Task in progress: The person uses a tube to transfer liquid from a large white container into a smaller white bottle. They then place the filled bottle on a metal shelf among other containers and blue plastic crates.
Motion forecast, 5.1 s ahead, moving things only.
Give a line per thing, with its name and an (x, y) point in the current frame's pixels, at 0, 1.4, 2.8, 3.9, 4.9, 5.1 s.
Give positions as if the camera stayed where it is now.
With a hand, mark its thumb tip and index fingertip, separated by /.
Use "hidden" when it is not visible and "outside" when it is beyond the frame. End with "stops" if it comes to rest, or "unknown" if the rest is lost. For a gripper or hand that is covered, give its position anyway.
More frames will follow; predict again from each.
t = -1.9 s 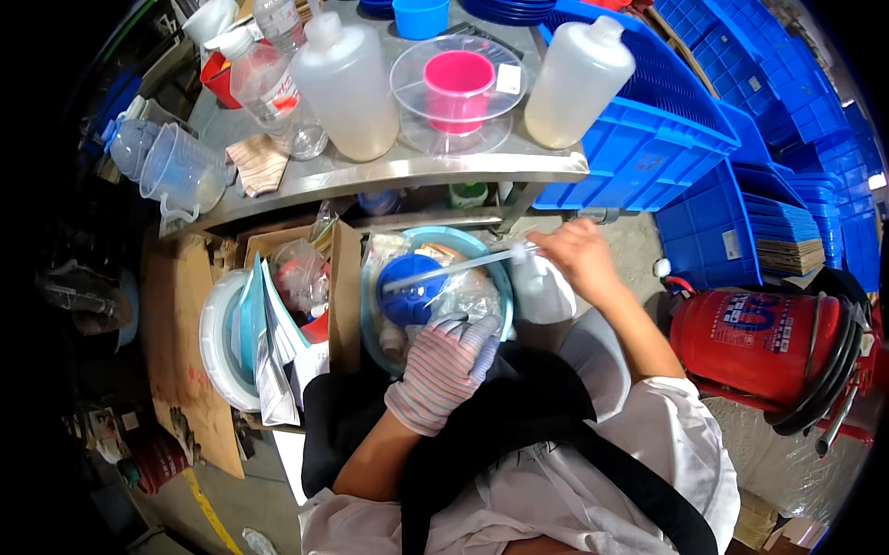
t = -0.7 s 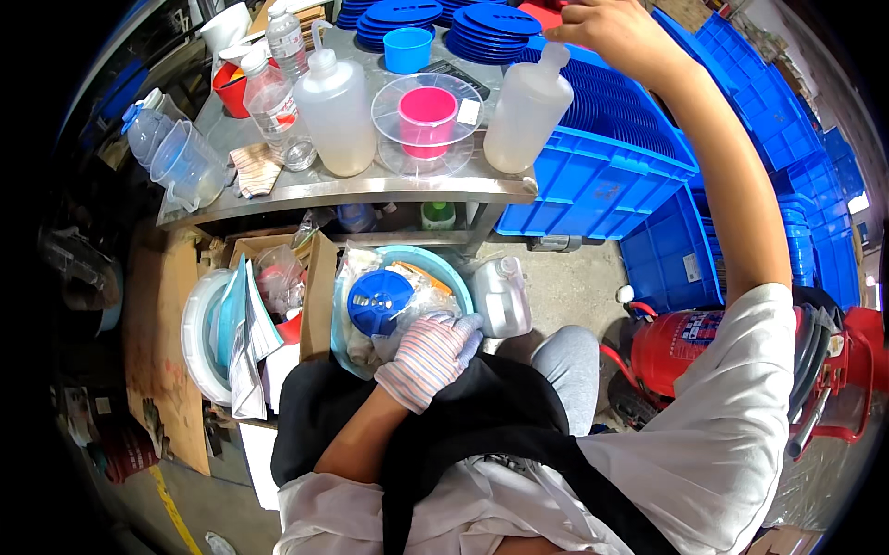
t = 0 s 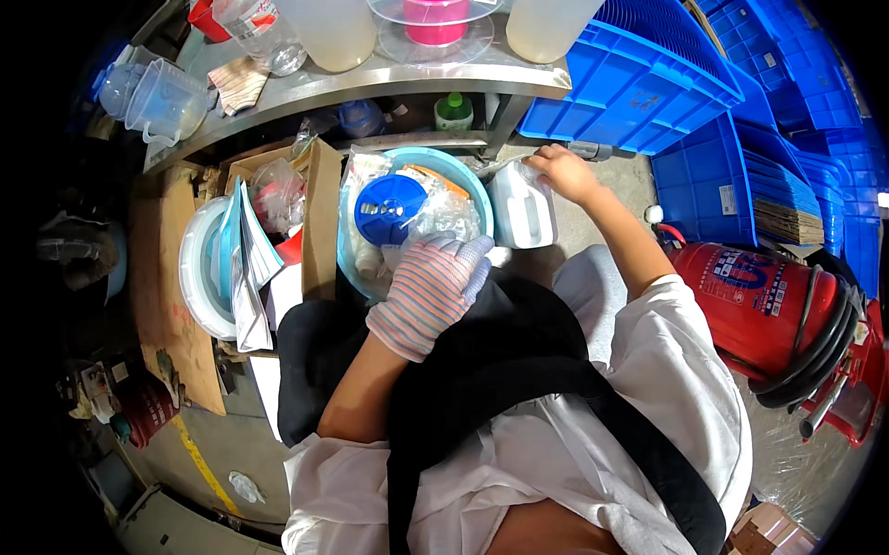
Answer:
translucent white squeeze bottle: (547, 25) outside outside outside (735, 392) (736, 412)
bottle cap with bent spout and tube: hidden outside outside outside (750, 389) (749, 424)
left hand: (481, 265)/(481, 244) (487, 212)/(491, 196) (484, 209)/(484, 199) (485, 204)/(484, 193) (514, 227)/(509, 166) outside
right hand: (541, 179)/(527, 162) outside outside outside (744, 405)/(742, 408) (741, 435)/(743, 434)

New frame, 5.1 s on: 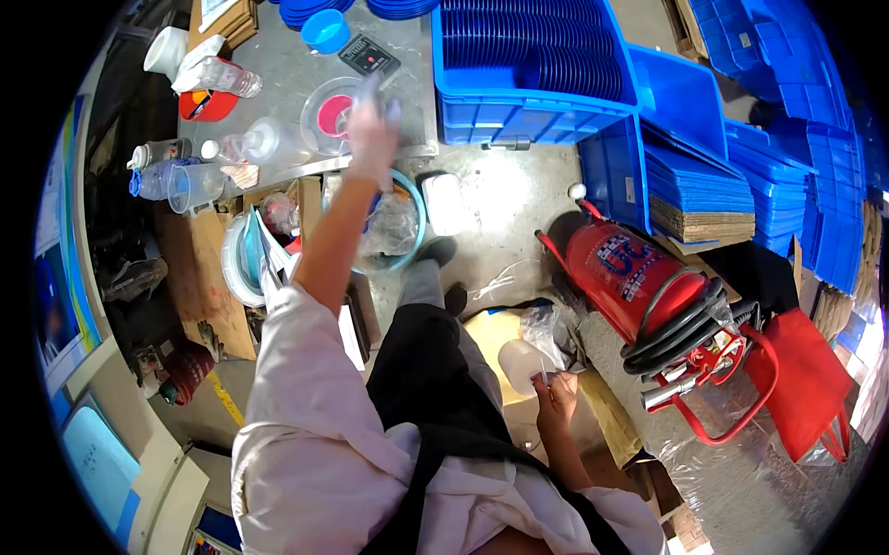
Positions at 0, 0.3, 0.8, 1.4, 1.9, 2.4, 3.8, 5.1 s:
translucent white squeeze bottle: (524, 366) (546, 340) (527, 331) (523, 445) (479, 544) (538, 550) (708, 504) (677, 529)
bottle cap with bent spout and tube: (543, 377) (560, 365) (546, 358) (546, 490) outside outside (713, 518) (681, 538)
black handheld meter: (368, 57) (358, 44) (381, 35) (524, 255) (579, 472) (610, 491) (741, 464) (696, 514)
left hand: (398, 106)/(381, 85) (395, 53)/(351, 40) (414, 50)/(370, 43) (518, 292)/(493, 225) (557, 490)/(583, 446) (599, 499)/(622, 474) (736, 464)/(749, 454) (695, 513)/(700, 509)
right hand: (535, 383)/(536, 382) (549, 382)/(550, 375) (535, 375)/(536, 369) (517, 479)/(515, 476) (484, 552)/(479, 553) outside (708, 511)/(707, 509) (675, 534)/(676, 533)

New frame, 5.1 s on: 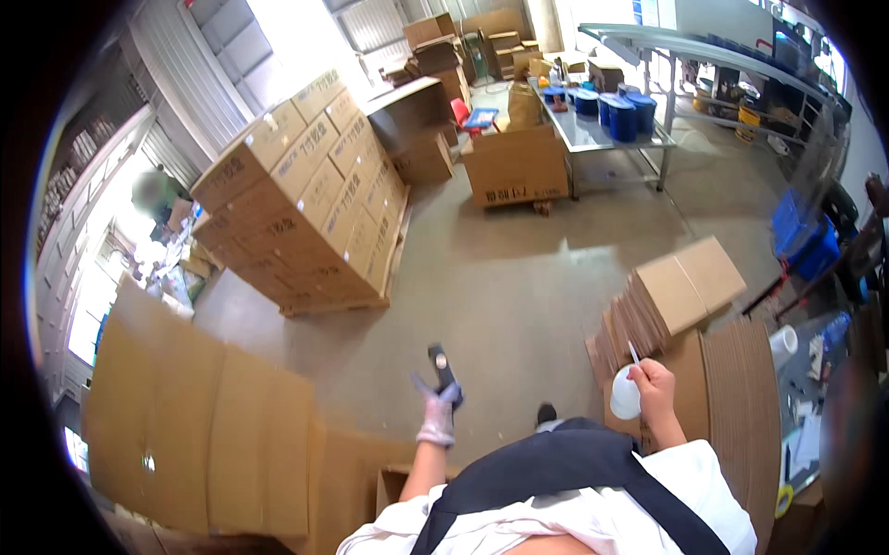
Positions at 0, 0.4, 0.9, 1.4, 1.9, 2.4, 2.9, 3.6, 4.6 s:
translucent white squeeze bottle: (626, 393) (568, 226) (600, 156) (589, 122) (574, 113) stops
bottle cap with bent spout and tube: (635, 362) (582, 190) (600, 127) (589, 102) (574, 99) (570, 93) stops
black handheld meter: (443, 372) (437, 300) (512, 132) (525, 132) (552, 116) stops
left hand: (457, 387)/(412, 374) (452, 302)/(415, 307) (517, 143)/(492, 132) (531, 136)/(507, 135) (557, 121)/(540, 118) (563, 125)/(552, 116) (531, 114)/(538, 120) (491, 102)/(496, 106) (388, 135)/(392, 140)
right hand: (635, 367)/(636, 377) (585, 199)/(582, 207) (600, 134)/(600, 142) (590, 107)/(591, 111) (574, 104)/(575, 107) (570, 98)/(571, 101) (587, 114)/(591, 115) (576, 155)/(578, 158) (482, 138)/(484, 140)

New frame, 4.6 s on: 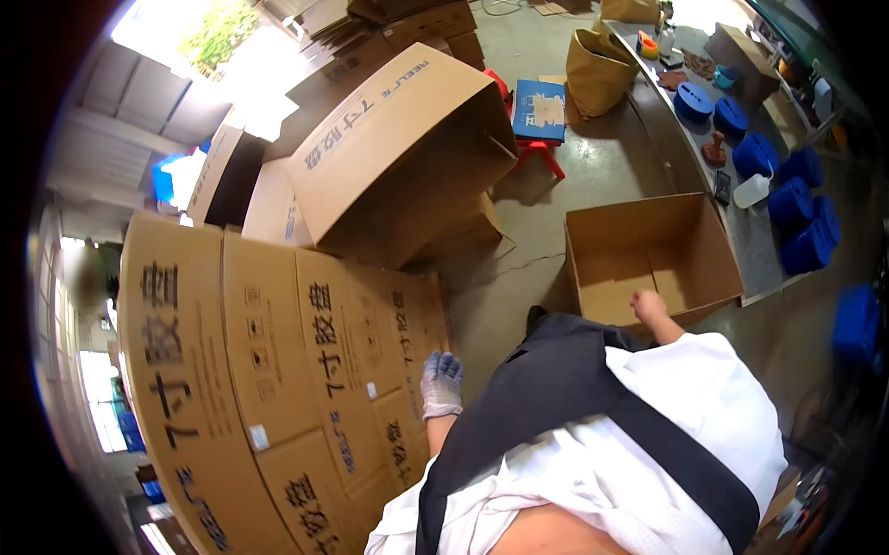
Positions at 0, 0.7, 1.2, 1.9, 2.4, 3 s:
left hand: (430, 354)/(438, 350) (486, 144)/(491, 144) (554, 95)/(557, 99) (559, 132)/(558, 131) (555, 137)/(551, 138) (567, 107)/(563, 107)
right hand: (632, 299)/(635, 303) (659, 300)/(657, 303) (683, 169)/(683, 169) (664, 128)/(662, 127) (656, 145)/(654, 143) (646, 150)/(647, 152)

